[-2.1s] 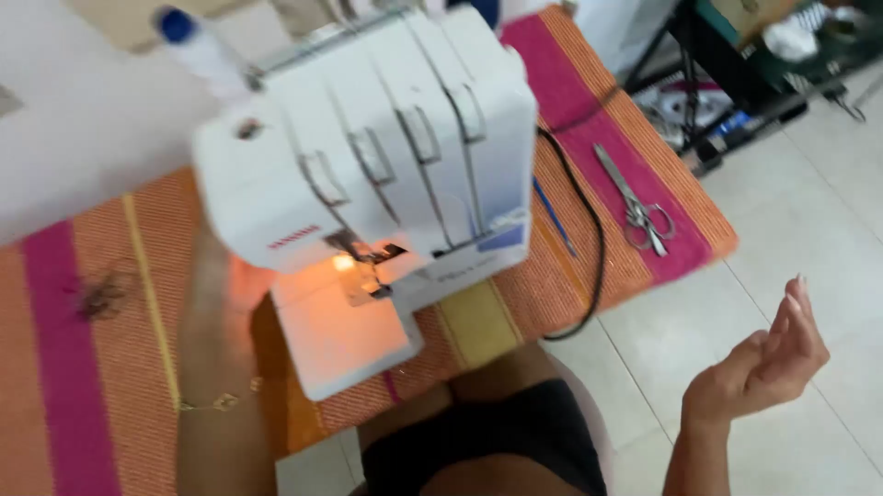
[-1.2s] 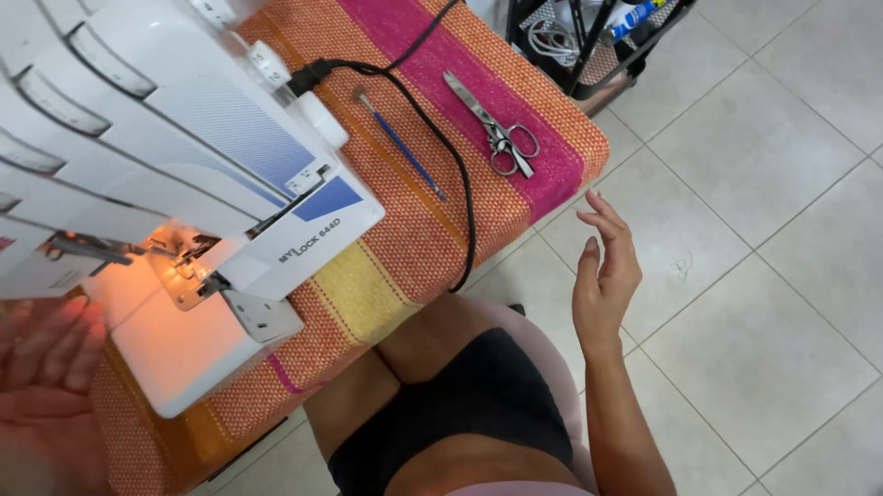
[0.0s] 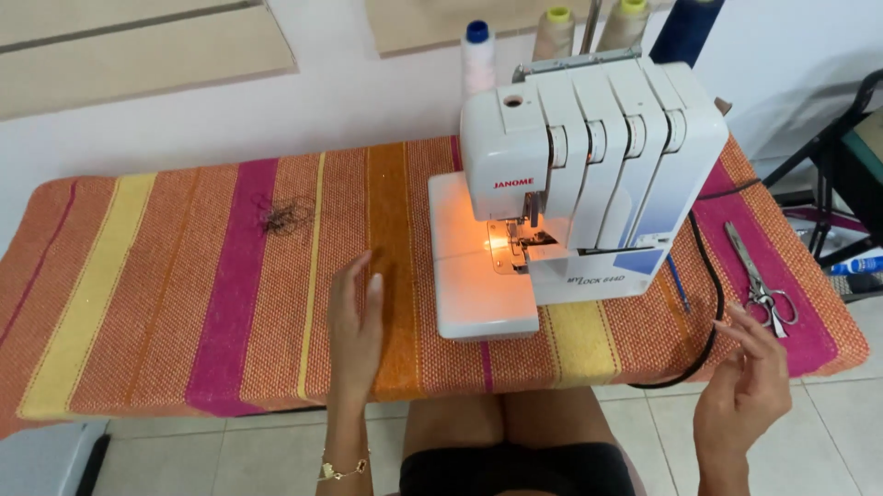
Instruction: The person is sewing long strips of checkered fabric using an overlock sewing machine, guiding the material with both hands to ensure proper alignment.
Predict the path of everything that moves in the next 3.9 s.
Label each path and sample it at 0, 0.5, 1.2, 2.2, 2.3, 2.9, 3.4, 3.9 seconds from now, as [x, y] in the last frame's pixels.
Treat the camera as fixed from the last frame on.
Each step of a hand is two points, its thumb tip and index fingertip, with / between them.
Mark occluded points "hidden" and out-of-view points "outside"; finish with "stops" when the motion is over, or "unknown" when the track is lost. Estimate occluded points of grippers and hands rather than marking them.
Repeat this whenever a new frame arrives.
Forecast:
left hand: [377, 281]/[374, 253] [409, 245]/[435, 257] [485, 243]/[465, 236] [453, 234]/[442, 232] [451, 232]/[441, 232] [445, 223]/[440, 223] [441, 208]/[444, 209] [448, 192]/[451, 194]
right hand: [740, 346]/[722, 324] [684, 326]/[667, 303] [677, 322]/[654, 303] stops

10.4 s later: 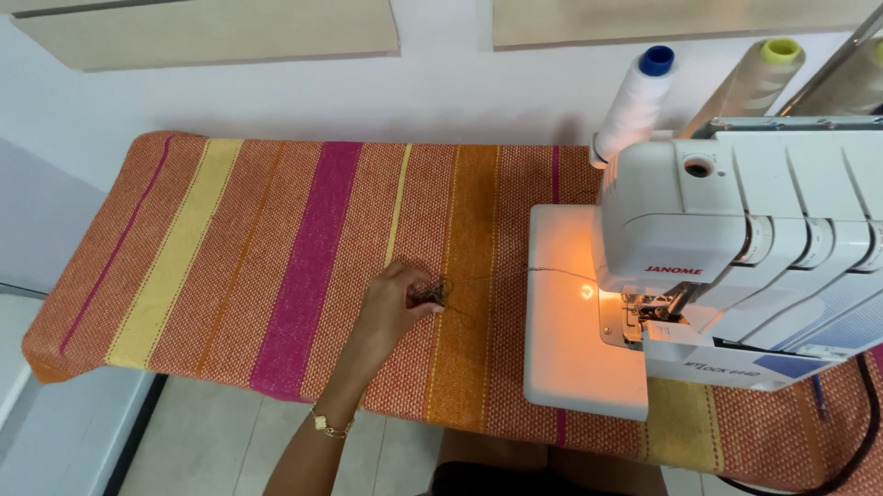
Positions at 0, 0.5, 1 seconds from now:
tangle of dark thread scraps: [432, 293] [486, 396] hidden
left hand: [436, 305]/[429, 280] [477, 402]/[486, 401] [720, 494]/outside

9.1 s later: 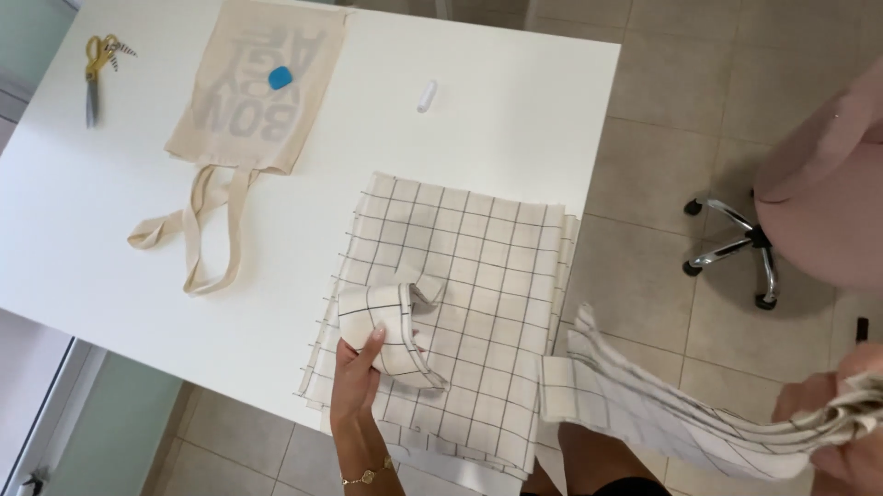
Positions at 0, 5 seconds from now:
bunch of short checkered fabric pieces: [390, 331] outside
left hand: [381, 329]/[350, 360] outside

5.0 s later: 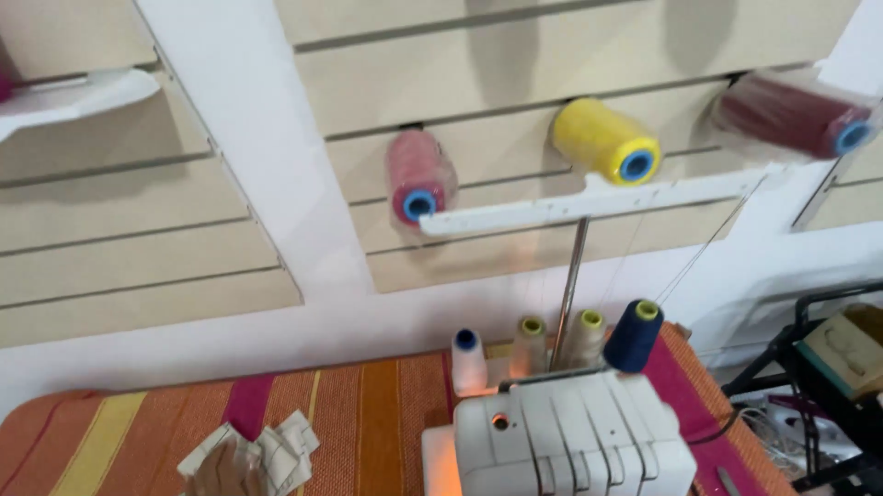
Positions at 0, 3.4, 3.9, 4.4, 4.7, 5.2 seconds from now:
bunch of short checkered fabric pieces: [269, 455] outside stops

